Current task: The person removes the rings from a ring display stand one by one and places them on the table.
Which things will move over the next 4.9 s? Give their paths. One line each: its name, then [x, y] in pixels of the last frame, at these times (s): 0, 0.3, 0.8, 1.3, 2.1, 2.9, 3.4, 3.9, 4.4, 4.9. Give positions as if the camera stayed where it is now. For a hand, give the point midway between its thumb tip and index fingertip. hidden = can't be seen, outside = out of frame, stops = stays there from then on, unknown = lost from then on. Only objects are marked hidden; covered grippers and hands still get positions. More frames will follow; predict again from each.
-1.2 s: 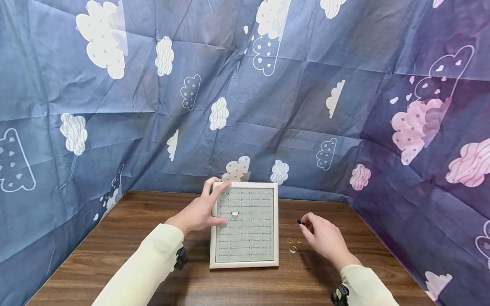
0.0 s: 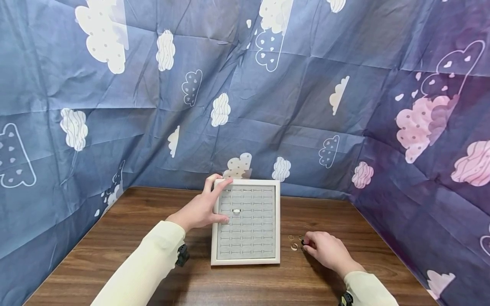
right hand: [313, 248] [314, 250] [313, 251] [312, 242] [300, 226] [288, 221] [282, 218] [271, 216] [261, 215] [255, 214]

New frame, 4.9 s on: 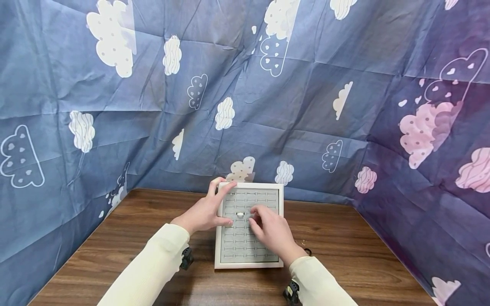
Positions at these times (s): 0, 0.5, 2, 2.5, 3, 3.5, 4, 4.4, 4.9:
wide silver ring: [240, 214] [240, 214] [239, 215] [240, 214] [241, 215] [242, 215] [247, 216] [261, 218] [278, 223]
right hand: [258, 217] [256, 216] [248, 215] [250, 216] [251, 216] [252, 217] [258, 219] [272, 220] [288, 226]

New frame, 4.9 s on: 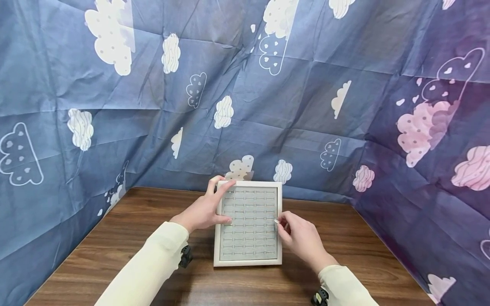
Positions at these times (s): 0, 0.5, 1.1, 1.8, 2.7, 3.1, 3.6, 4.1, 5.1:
wide silver ring: [276, 221] [287, 228] [296, 237] [296, 255] [297, 261] [297, 261] [297, 261] [297, 261] hidden
right hand: [287, 224] [296, 230] [305, 240] [307, 258] [306, 264] [305, 262] [301, 241] [290, 227] [263, 218]

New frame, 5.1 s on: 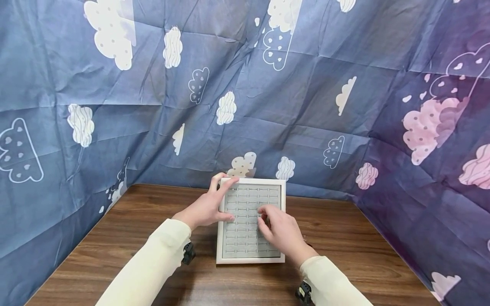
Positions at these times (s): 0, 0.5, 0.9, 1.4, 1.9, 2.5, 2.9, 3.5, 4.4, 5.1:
thin metal ring: [234, 189] [234, 189] [234, 189] [234, 189] [234, 190] [234, 191] [234, 191] [236, 190] [237, 192] [257, 198]
right hand: [267, 216] [260, 212] [252, 210] [241, 205] [236, 201] [238, 197] [241, 194] [243, 191] [245, 195] [267, 200]

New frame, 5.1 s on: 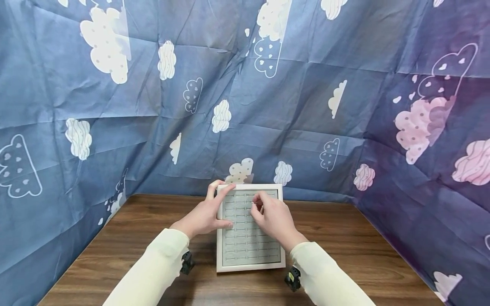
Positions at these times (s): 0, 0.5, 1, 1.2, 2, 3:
thin metal ring: [253, 202] [271, 207] [287, 213] [296, 217] [313, 239] [310, 259]
right hand: [262, 204] [280, 210] [299, 216] [308, 220] [323, 242] [321, 262]

